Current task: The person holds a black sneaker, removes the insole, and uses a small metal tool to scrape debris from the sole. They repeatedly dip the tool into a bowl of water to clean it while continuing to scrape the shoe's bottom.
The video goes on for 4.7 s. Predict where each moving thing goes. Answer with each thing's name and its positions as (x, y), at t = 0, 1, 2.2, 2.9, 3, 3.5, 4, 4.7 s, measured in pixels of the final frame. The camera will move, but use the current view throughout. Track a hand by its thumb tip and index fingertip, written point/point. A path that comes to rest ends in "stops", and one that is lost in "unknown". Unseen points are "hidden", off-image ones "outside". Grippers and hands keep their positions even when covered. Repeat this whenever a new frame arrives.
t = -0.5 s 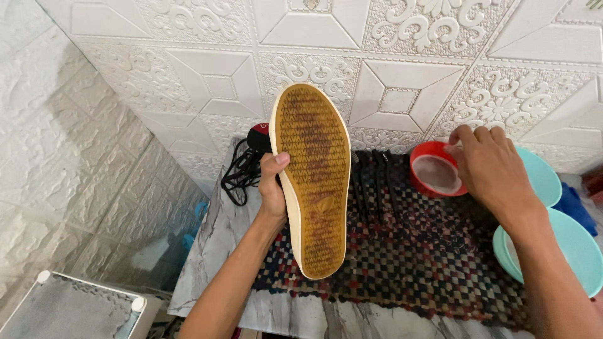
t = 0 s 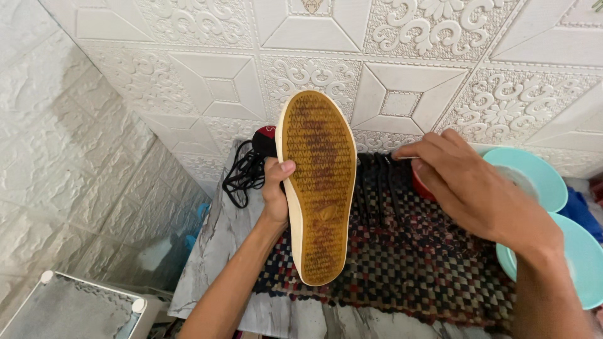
black sneaker with gum sole: (318, 186) (332, 196) (331, 197) (331, 196) (331, 197) (332, 198) (336, 199) (326, 191)
small thin metal pick: (407, 157) (349, 148) (354, 143) (341, 147) (341, 146) (341, 148) (344, 152) (375, 129)
left hand: (290, 171)/(290, 178) (309, 183)/(301, 188) (311, 178)/(325, 173) (312, 177)/(311, 189) (313, 178)/(310, 190) (324, 175)/(312, 195) (325, 174)/(310, 198) (303, 170)/(317, 174)
right hand: (419, 172)/(396, 163) (385, 152)/(358, 144) (372, 144)/(357, 136) (364, 148)/(348, 144) (362, 147)/(348, 143) (366, 148)/(348, 154) (357, 149)/(347, 148) (387, 134)/(381, 126)

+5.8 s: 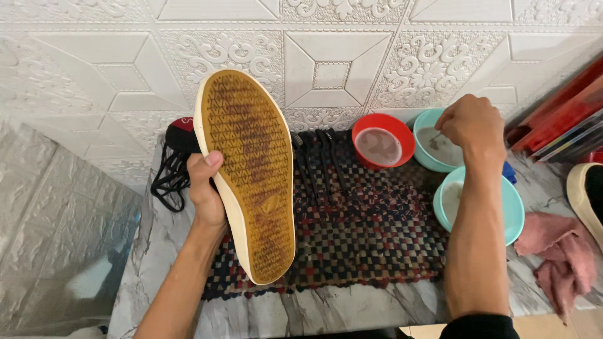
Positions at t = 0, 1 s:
small thin metal pick: (437, 136) (393, 147)
left hand: (217, 163)/(223, 167) (235, 154)/(220, 174)
right hand: (456, 141)/(437, 138) (404, 148)/(390, 148)

